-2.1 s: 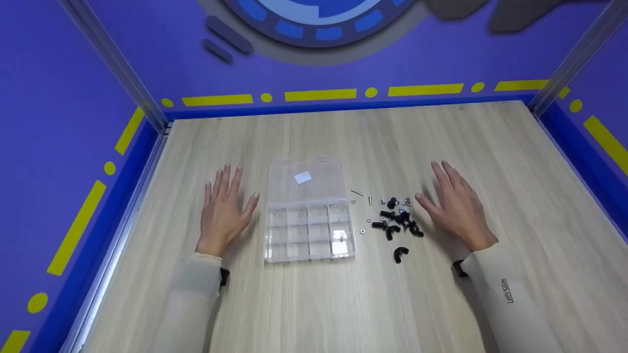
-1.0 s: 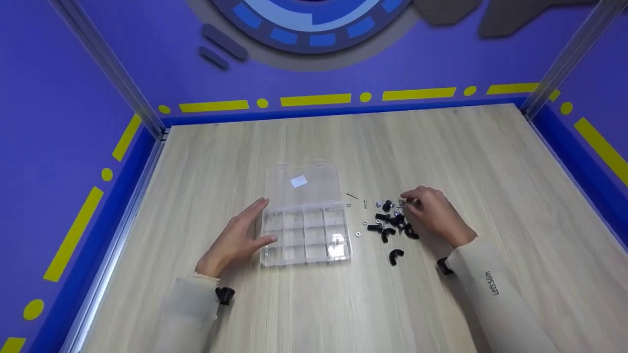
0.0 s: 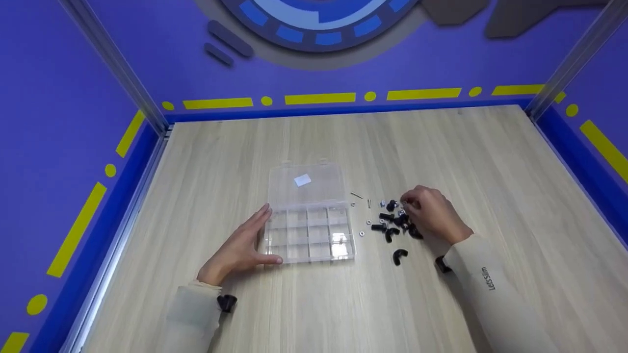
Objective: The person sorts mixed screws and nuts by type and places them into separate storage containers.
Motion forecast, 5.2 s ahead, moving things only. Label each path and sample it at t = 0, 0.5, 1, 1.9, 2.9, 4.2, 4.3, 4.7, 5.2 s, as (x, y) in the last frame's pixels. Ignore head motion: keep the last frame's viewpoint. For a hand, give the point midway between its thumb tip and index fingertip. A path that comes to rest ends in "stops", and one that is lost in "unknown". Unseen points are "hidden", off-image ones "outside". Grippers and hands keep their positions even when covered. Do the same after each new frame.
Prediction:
short silver screw: hidden (401, 204) (401, 207) hidden (328, 205) (295, 223) (295, 223) (295, 228) (294, 231)
right hand: (405, 206) (402, 206) (404, 210) (391, 191) (332, 207) (301, 227) (300, 228) (299, 232) (300, 233)

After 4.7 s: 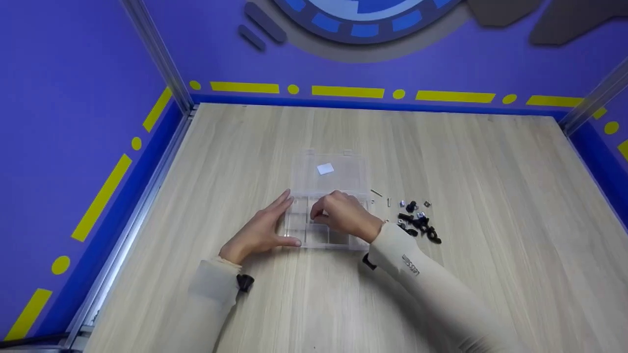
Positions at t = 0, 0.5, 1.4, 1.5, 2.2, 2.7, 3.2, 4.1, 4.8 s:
long thin metal screw: (377, 192) (377, 192) (377, 192) (377, 192) (377, 192) (376, 192) (376, 192) (351, 182) (320, 203)
right hand: (317, 223) (318, 225) (330, 209) (338, 202) (376, 192) (376, 193) (376, 195) (356, 186) (324, 208)

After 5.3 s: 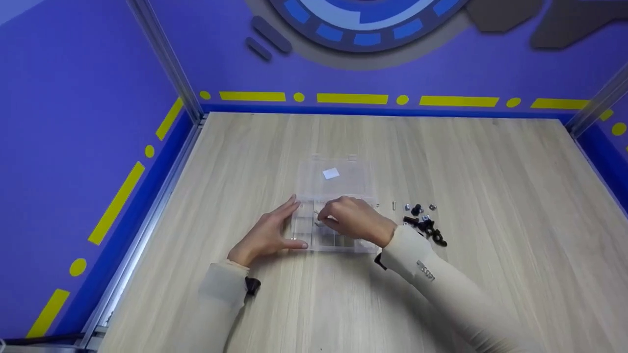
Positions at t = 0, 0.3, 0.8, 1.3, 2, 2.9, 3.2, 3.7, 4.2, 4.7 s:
silver screw: (394, 206) (394, 206) (394, 206) (394, 206) hidden (394, 202) (395, 203) (394, 202) (372, 188) (338, 198)
right hand: (324, 226) (320, 235) (322, 240) (323, 240) (340, 210) (395, 202) (398, 204) (399, 208) (373, 194) (339, 205)

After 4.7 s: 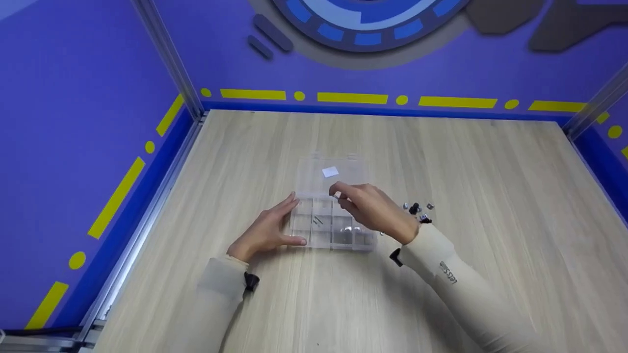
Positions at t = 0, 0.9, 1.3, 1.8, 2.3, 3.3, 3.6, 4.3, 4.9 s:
silver screw: (337, 195) (319, 205) (320, 215) (320, 218) stops
right hand: (337, 203) (323, 212) (323, 221) (324, 232) (329, 237) (333, 222) (355, 210) (401, 214) (410, 229)

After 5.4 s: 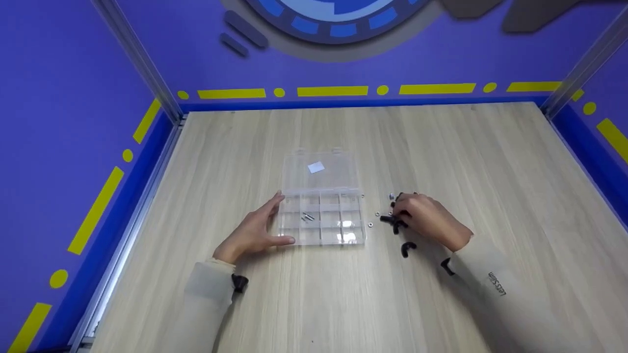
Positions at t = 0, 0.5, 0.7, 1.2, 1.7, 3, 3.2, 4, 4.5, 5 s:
silver screw: (394, 214) (394, 214) (394, 214) (392, 206) (388, 198) (368, 206) (362, 205) (335, 204) (326, 202) (318, 208)
right hand: (400, 221) (400, 222) (399, 221) (397, 212) (390, 205) (371, 211) (365, 210) (339, 209) (330, 209) (322, 212)

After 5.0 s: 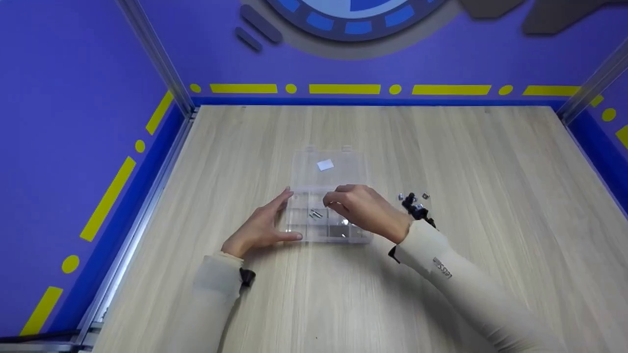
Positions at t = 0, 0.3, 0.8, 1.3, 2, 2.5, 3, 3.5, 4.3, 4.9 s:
square silver cage nut: (426, 196) (426, 196) (426, 196) (426, 196) (426, 196) (426, 196) (426, 195) (426, 194) (426, 192) (407, 183)
right hand: (331, 210) (329, 211) (325, 216) (325, 218) (345, 205) (393, 191) (418, 194) (427, 200) (422, 200) (407, 191)

